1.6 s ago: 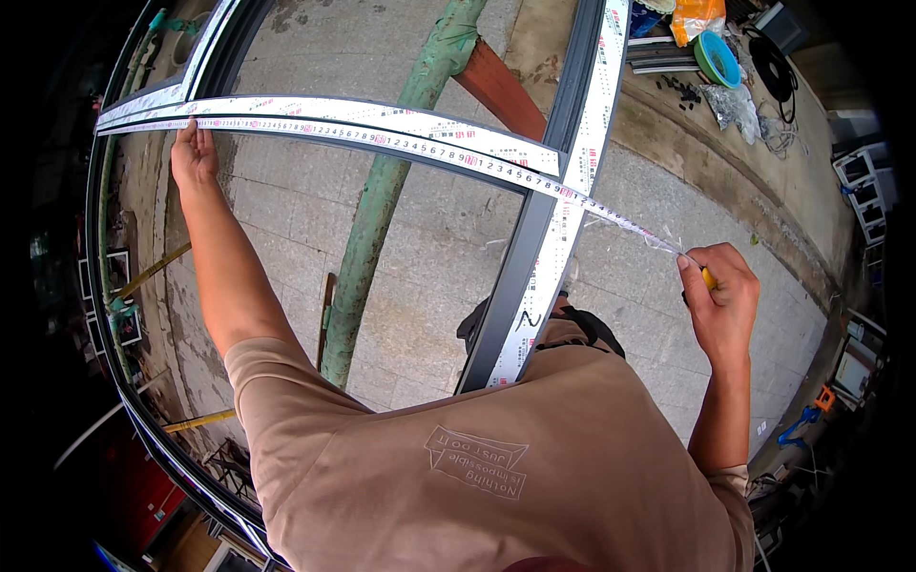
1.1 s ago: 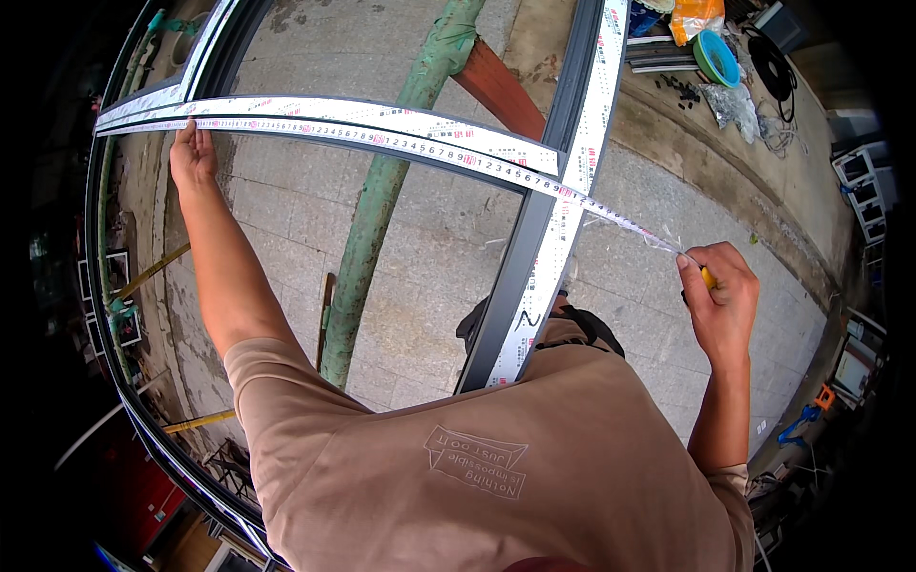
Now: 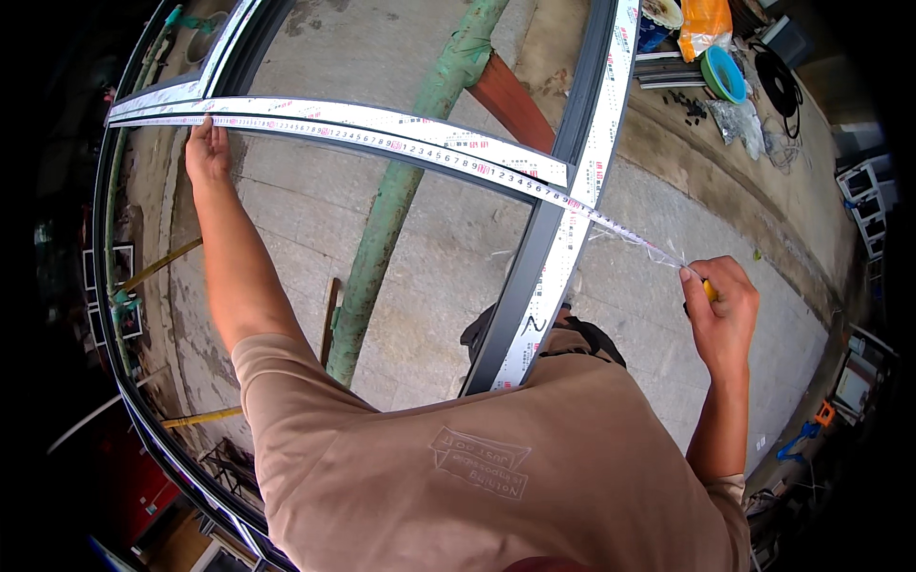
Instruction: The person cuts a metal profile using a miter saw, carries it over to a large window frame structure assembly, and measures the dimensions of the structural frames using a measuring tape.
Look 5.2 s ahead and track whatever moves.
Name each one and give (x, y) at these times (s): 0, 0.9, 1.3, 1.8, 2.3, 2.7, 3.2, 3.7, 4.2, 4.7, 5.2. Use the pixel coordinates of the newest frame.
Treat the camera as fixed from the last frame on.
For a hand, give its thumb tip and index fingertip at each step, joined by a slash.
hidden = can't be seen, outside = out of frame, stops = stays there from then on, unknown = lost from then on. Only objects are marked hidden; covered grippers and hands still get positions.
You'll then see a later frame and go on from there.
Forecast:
yellow tape measure: (708, 290) (699, 434) (672, 474) (594, 517) (544, 565) outside outside outside outside outside outside
left hand: (209, 121)/(205, 114) (143, 262)/(126, 250) (165, 426)/(141, 412) (208, 510)/(184, 500) (239, 549)/(215, 539) (266, 554)/(243, 545) (251, 545)/(229, 530) (249, 532)/(231, 520) (241, 520)/(226, 508) (232, 510)/(217, 498) (232, 504)/(218, 494)
right hand: (691, 277)/(695, 275) (700, 349)/(693, 345) (672, 375)/(677, 379) (621, 408)/(622, 408) (581, 489)/(584, 486) (578, 513)/(579, 511) (526, 546)/(528, 545) (498, 568)/(502, 569) outside outside outside

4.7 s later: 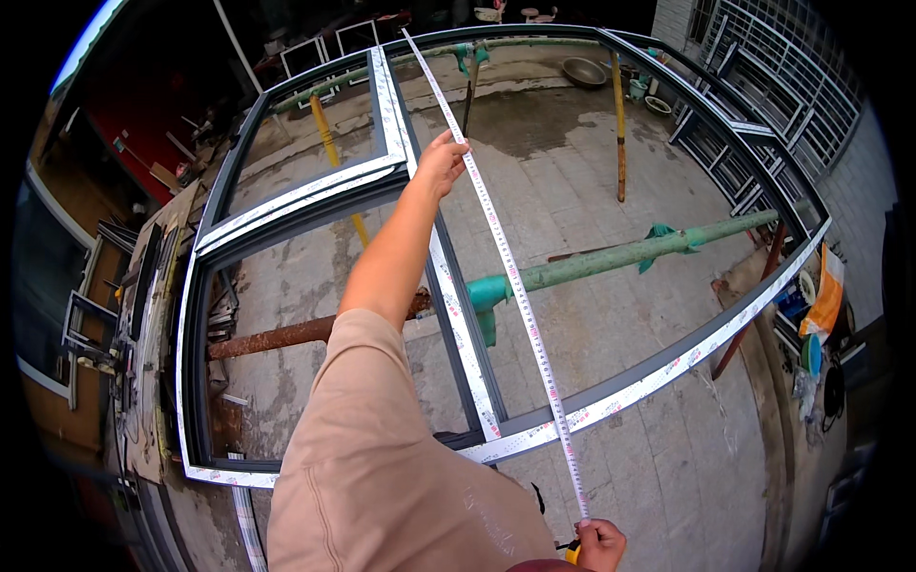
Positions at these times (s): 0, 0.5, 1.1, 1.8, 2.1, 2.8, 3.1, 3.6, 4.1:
yellow tape measure: (574, 552) (556, 548) stops
left hand: (468, 146)/(458, 129) (456, 152)/(451, 134) (451, 151)/(446, 135) (448, 152)/(440, 135) (449, 151)/(442, 134) (451, 150)/(444, 133) (450, 151)/(444, 134) (449, 152)/(444, 136) (445, 160)/(442, 146)
right hand: (586, 524)/(578, 532) (570, 521)/(563, 526) (566, 518)/(560, 520) (566, 515)/(559, 516) (567, 515)/(560, 516) (570, 513)/(562, 517) (569, 512)/(562, 516) (568, 514)/(561, 517) (570, 521)/(563, 521)

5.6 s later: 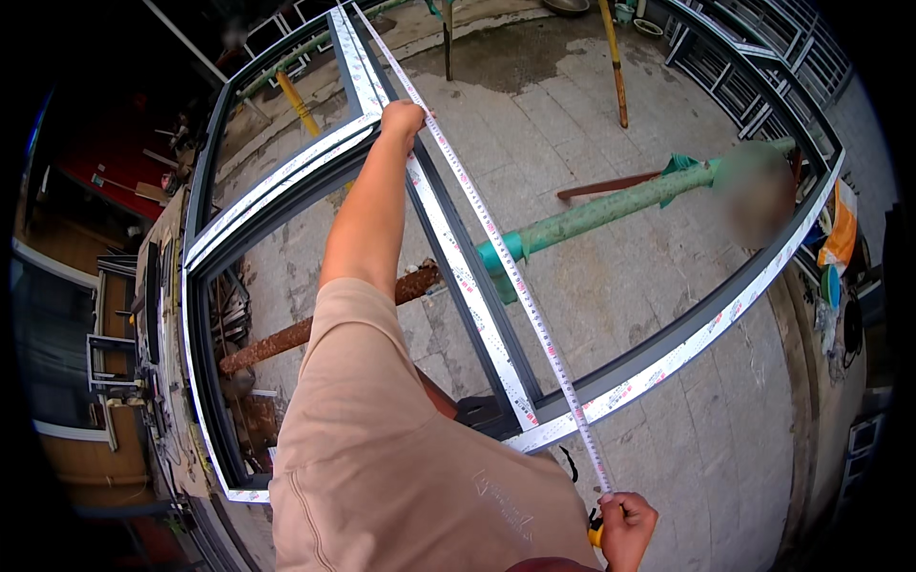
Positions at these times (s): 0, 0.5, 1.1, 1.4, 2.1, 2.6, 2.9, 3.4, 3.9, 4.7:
left hand: (421, 114)/(427, 108) (423, 112)/(428, 107) (419, 107)/(423, 105) (408, 103)/(405, 97) stops

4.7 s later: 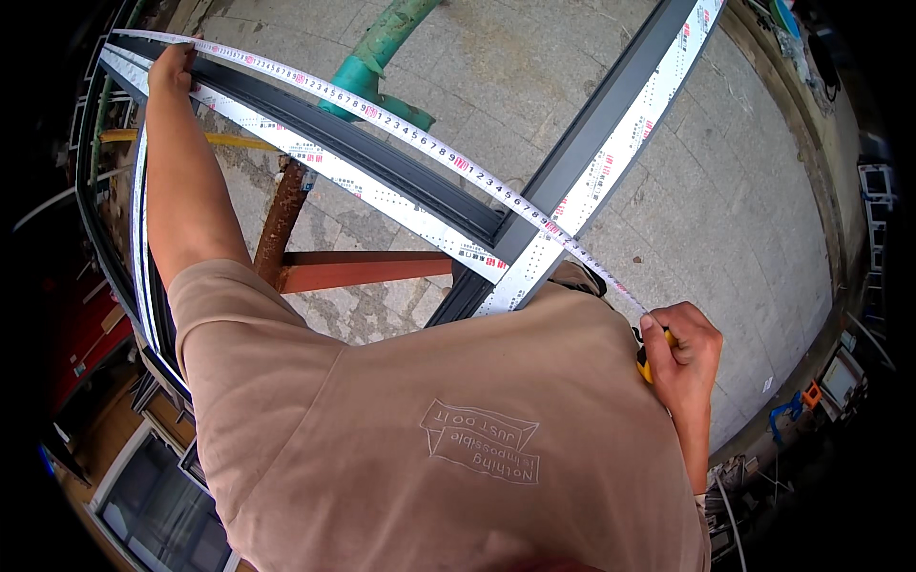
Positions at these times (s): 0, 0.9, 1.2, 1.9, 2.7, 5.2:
yellow tape measure: (651, 355) (651, 356) (651, 356) (651, 355) (651, 355) (605, 473)
right hand: (652, 321)/(653, 322) (652, 321)/(652, 323) (651, 320)/(652, 323) (652, 320)/(653, 323) (653, 320)/(652, 322) (637, 474)/(632, 461)

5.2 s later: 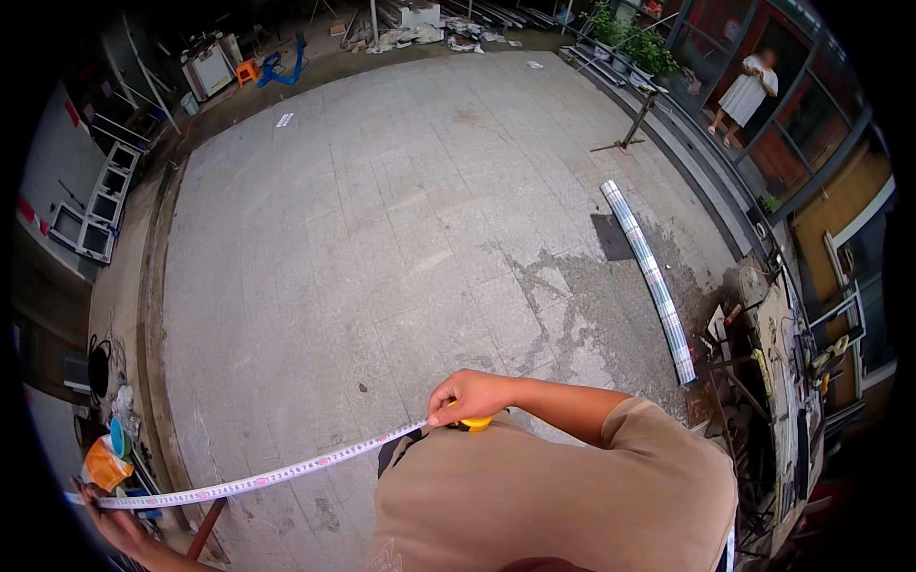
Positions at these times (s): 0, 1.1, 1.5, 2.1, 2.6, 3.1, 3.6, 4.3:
yellow tape measure: (471, 419) (510, 248) (527, 143) (585, 206) (537, 99) (529, 71) (531, 63) (510, 20)
left hand: (83, 468)/(73, 450) (423, 211)/(425, 210) (398, 219)/(395, 224) (441, 98)/(440, 103) (451, 87)/(449, 92) (449, 57)/(449, 61) (451, 33)/(452, 36) (453, 16)/(453, 17)
right hand: (428, 425)/(430, 423) (495, 221)/(495, 239) (513, 126)/(517, 140) (567, 197)/(575, 209) (530, 92)/(535, 101) (522, 67)/(525, 72) (522, 60)/(527, 65) (509, 17)/(508, 21)

